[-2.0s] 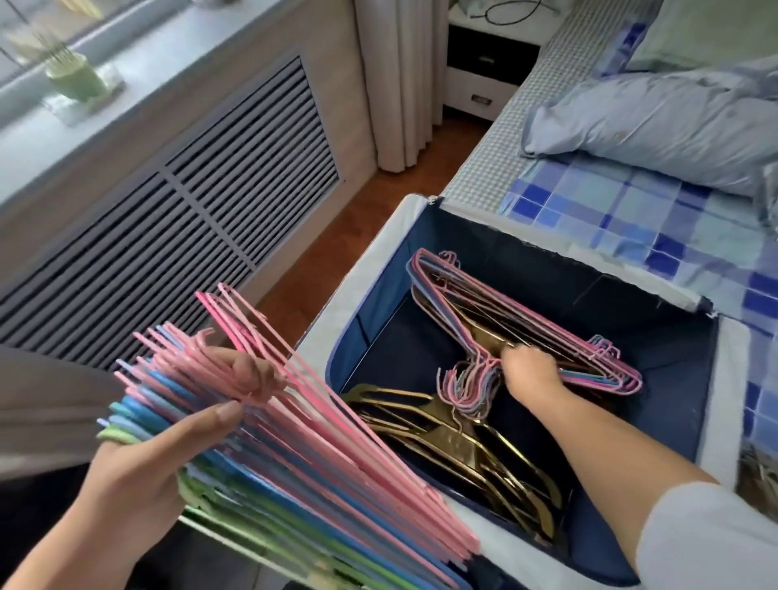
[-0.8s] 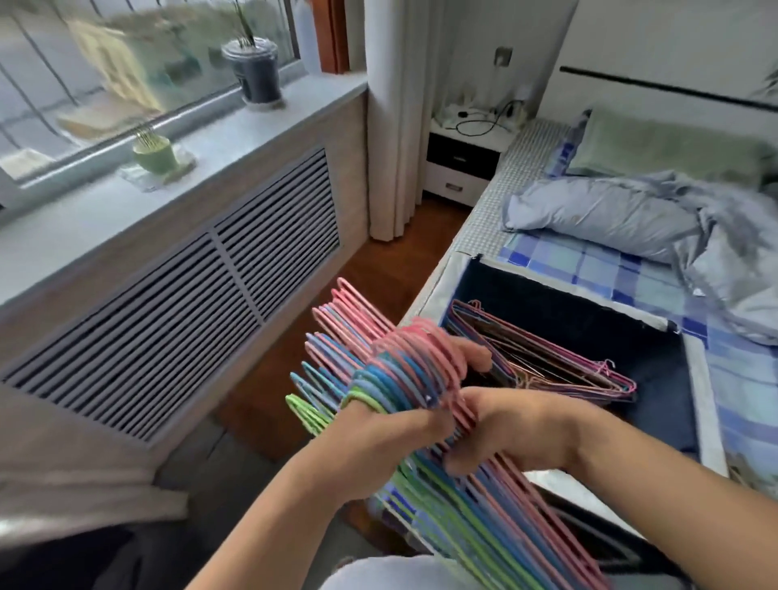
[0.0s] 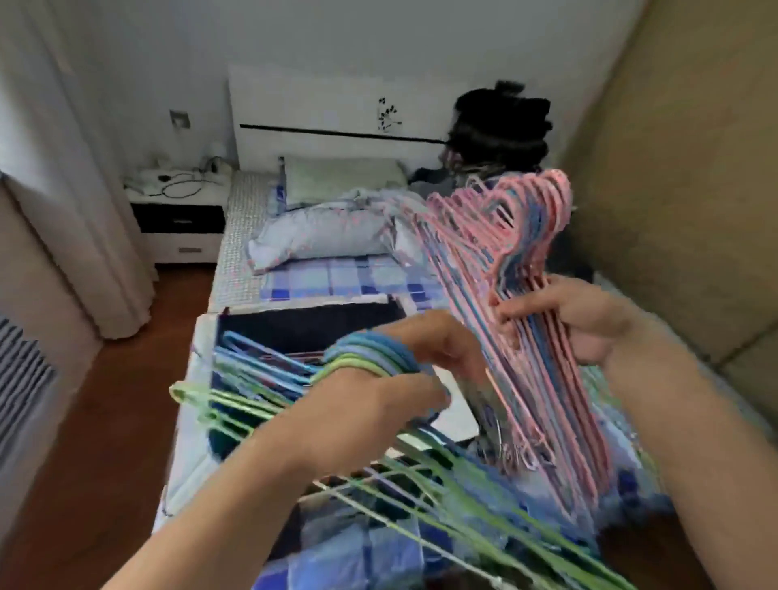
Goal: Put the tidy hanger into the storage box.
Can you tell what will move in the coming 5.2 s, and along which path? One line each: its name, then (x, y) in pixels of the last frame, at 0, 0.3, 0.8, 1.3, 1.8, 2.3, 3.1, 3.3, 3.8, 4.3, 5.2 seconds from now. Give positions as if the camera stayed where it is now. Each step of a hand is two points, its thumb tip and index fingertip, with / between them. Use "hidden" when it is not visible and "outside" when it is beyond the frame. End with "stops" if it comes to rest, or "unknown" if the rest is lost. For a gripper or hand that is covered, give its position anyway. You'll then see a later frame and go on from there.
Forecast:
large bunch of pink and blue hangers: (523, 335) (715, 358) (726, 410) (670, 410) (602, 339) (379, 279) (308, 326) (323, 331) (344, 407) (344, 461) (346, 466)
green and lavender wire hangers: (383, 468) (543, 396) (499, 406) (455, 413) (455, 369) stops
blue and green wire hangers: (407, 438) (573, 391) (513, 409) (470, 409) (465, 373) stops
left hand: (457, 369)/(484, 371) (644, 330)/(647, 340) (563, 383)/(554, 391) (523, 417)/(508, 419) (579, 316)/(553, 298) (436, 204)/(439, 205) (350, 241)/(354, 248) (305, 331)/(307, 284) (324, 378)/(322, 376) (318, 399)/(311, 416) (342, 391)/(335, 411)
right hand: (503, 316)/(494, 312) (681, 333)/(685, 320) (703, 402)/(698, 396) (647, 407)/(644, 401) (589, 335)/(580, 329) (358, 264)/(357, 258) (365, 299)/(343, 294) (356, 308)/(343, 302) (384, 391)/(374, 390) (373, 430)/(358, 433) (372, 436)/(355, 438)

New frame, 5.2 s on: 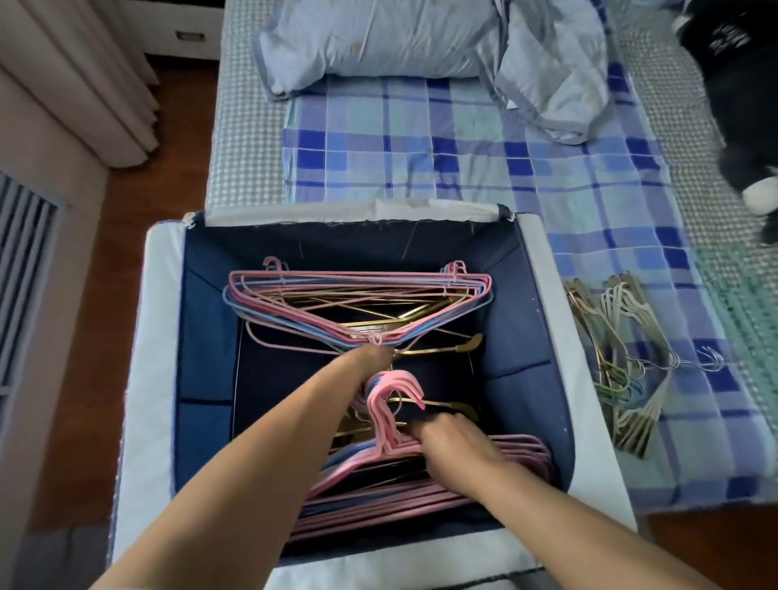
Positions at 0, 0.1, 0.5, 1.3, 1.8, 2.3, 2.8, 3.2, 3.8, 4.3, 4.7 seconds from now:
large bunch of pink and blue hangers: (395, 480) (392, 478) (361, 469) (362, 491) (364, 494) (362, 493) (368, 481) (358, 471) (368, 474) (370, 478) (357, 466)
left hand: (397, 346)/(384, 363) (404, 338)/(384, 365) (325, 340)/(345, 354) (360, 423)/(377, 417) (364, 425)/(380, 419) (358, 426)/(375, 418) (367, 428)/(381, 422) (350, 388)/(355, 386) (359, 358)/(352, 376) (356, 369)/(347, 382) (327, 429)/(315, 394)
right hand: (438, 444)/(411, 431) (433, 441)/(406, 430) (398, 431)/(383, 422) (354, 374)/(374, 372) (369, 382)/(385, 375) (375, 383)/(371, 373) (377, 384)/(373, 368) (384, 390)/(384, 371) (375, 393)/(385, 358) (360, 363)/(362, 332) (349, 346)/(362, 320)

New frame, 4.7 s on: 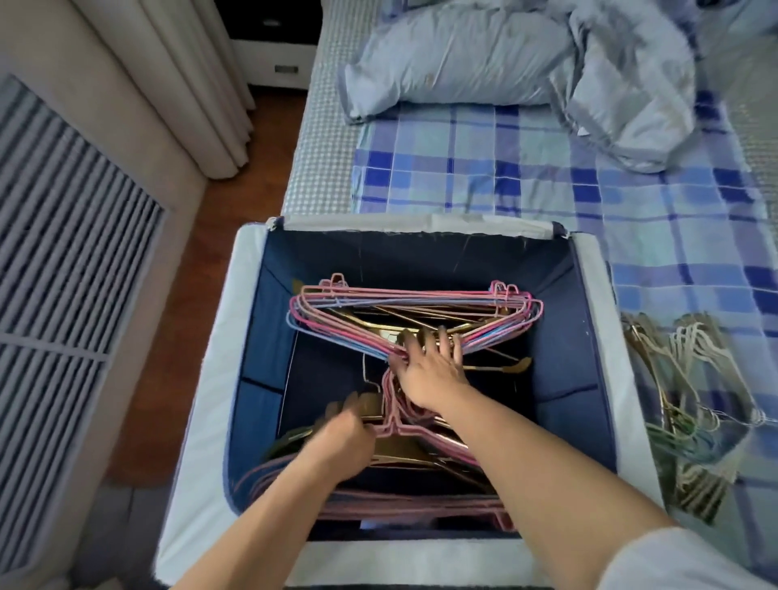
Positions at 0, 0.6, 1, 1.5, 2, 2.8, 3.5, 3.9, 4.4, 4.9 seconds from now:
small bunch of pink and blue hangers: (413, 320) (411, 388) stops
large bunch of pink and blue hangers: (389, 468) (405, 454) stops
green and lavender wire hangers: (659, 432) (659, 432) (659, 432) (588, 418) outside outside (355, 407) (417, 397) (421, 316) (391, 344)
blue and green wire hangers: (678, 440) (678, 440) (678, 440) (619, 426) outside outside outside outside outside (735, 305)
left hand: (365, 426)/(357, 392) (568, 408)/(590, 413) outside (633, 478)/(612, 461) outside outside (430, 453)/(383, 440) (441, 403)/(396, 395) (397, 370)/(407, 361) (378, 394)/(370, 393)
right hand: (393, 351)/(408, 328) (700, 417)/(687, 394) outside outside outside outside outside outside outside (751, 249)/(711, 233)

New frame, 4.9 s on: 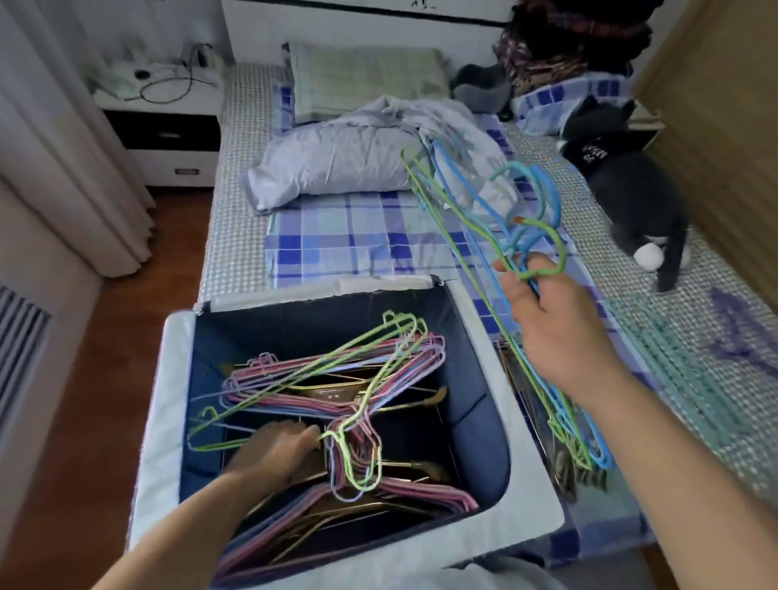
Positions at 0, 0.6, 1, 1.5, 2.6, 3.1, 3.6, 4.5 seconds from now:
green and lavender wire hangers: (322, 389) (336, 368) (335, 374) (333, 349) (315, 376) stops
blue and green wire hangers: (513, 304) (495, 308) (441, 301) (491, 300) (425, 348) (330, 435) (323, 381) (332, 500)
left hand: (317, 439)/(310, 442) (336, 405)/(350, 371) (336, 404)/(350, 384) (327, 368)/(323, 366) (268, 438)/(281, 408) (296, 416)/(279, 405) (232, 396)/(238, 389) (296, 483)/(301, 458)
right hand: (506, 273)/(492, 267) (491, 293)/(478, 289) (468, 275)/(455, 284) (509, 270)/(495, 276) (428, 302)/(419, 313) (323, 360)/(347, 390) (289, 317)/(314, 341) (360, 472)/(363, 462)

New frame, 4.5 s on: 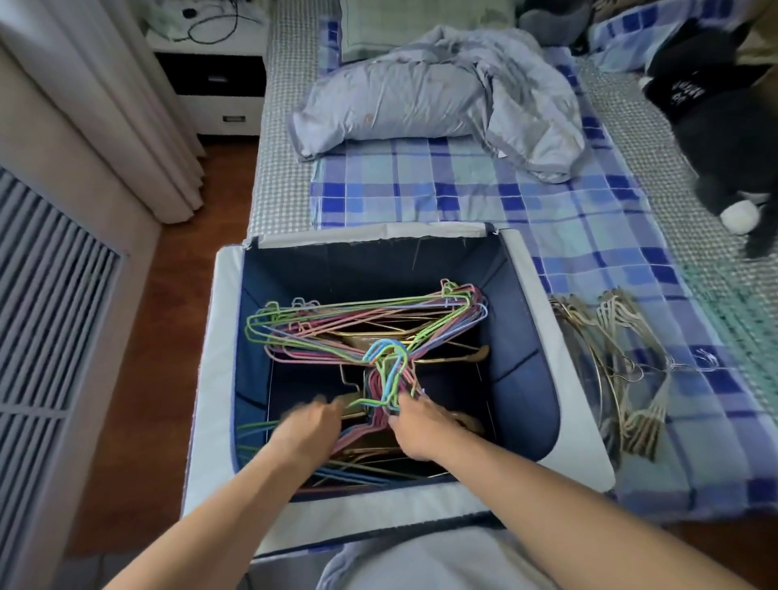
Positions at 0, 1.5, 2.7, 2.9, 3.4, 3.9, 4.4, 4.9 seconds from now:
blue and green wire hangers: (371, 438) (383, 420) stops
pair of gold metal hangers: (590, 365) (590, 365) (602, 362) (606, 373) (676, 355) (597, 364) (571, 365) (563, 377)
left hand: (338, 419)/(343, 397) (432, 366)/(446, 361) (622, 378)/(634, 382) (645, 391)/(644, 385) (736, 366)/(730, 355) (647, 375)/(655, 383) (651, 388)/(626, 388) (724, 386)/(731, 388)
right hand: (400, 414)/(402, 405) (505, 359)/(502, 365) (704, 411)/(706, 418) (693, 417)/(693, 421) (730, 366)/(709, 355) (742, 380)/(731, 379) outside outside

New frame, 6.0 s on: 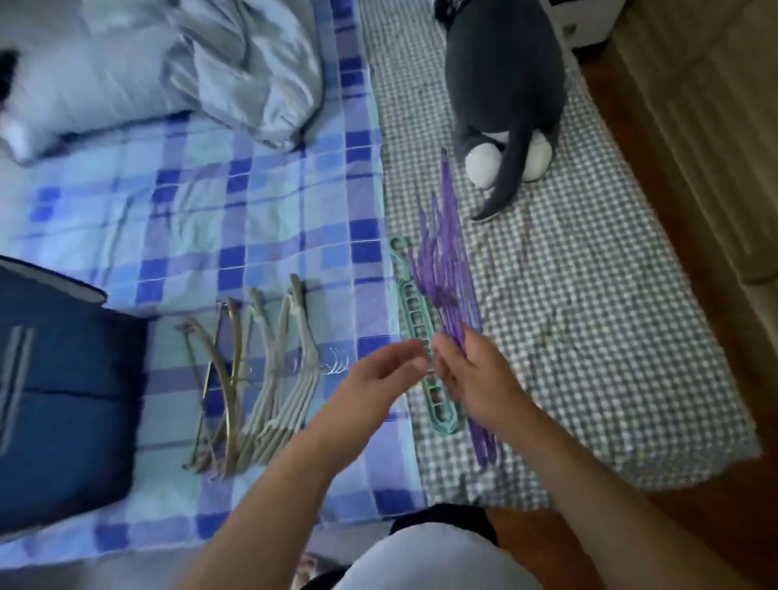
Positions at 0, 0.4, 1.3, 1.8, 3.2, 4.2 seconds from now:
bunch of purple hangers: (456, 310) outside outside outside outside outside
bunch of cream hangers with metal hooks: (282, 377) (282, 377) (287, 354) (294, 369) outside outside
left hand: (432, 363)/(435, 353) (41, 582)/(36, 556) (47, 469)/(45, 458) (41, 435)/(34, 427) outside outside
right hand: (445, 332)/(448, 353) outside (271, 381)/(313, 387) (295, 376)/(322, 379) outside outside

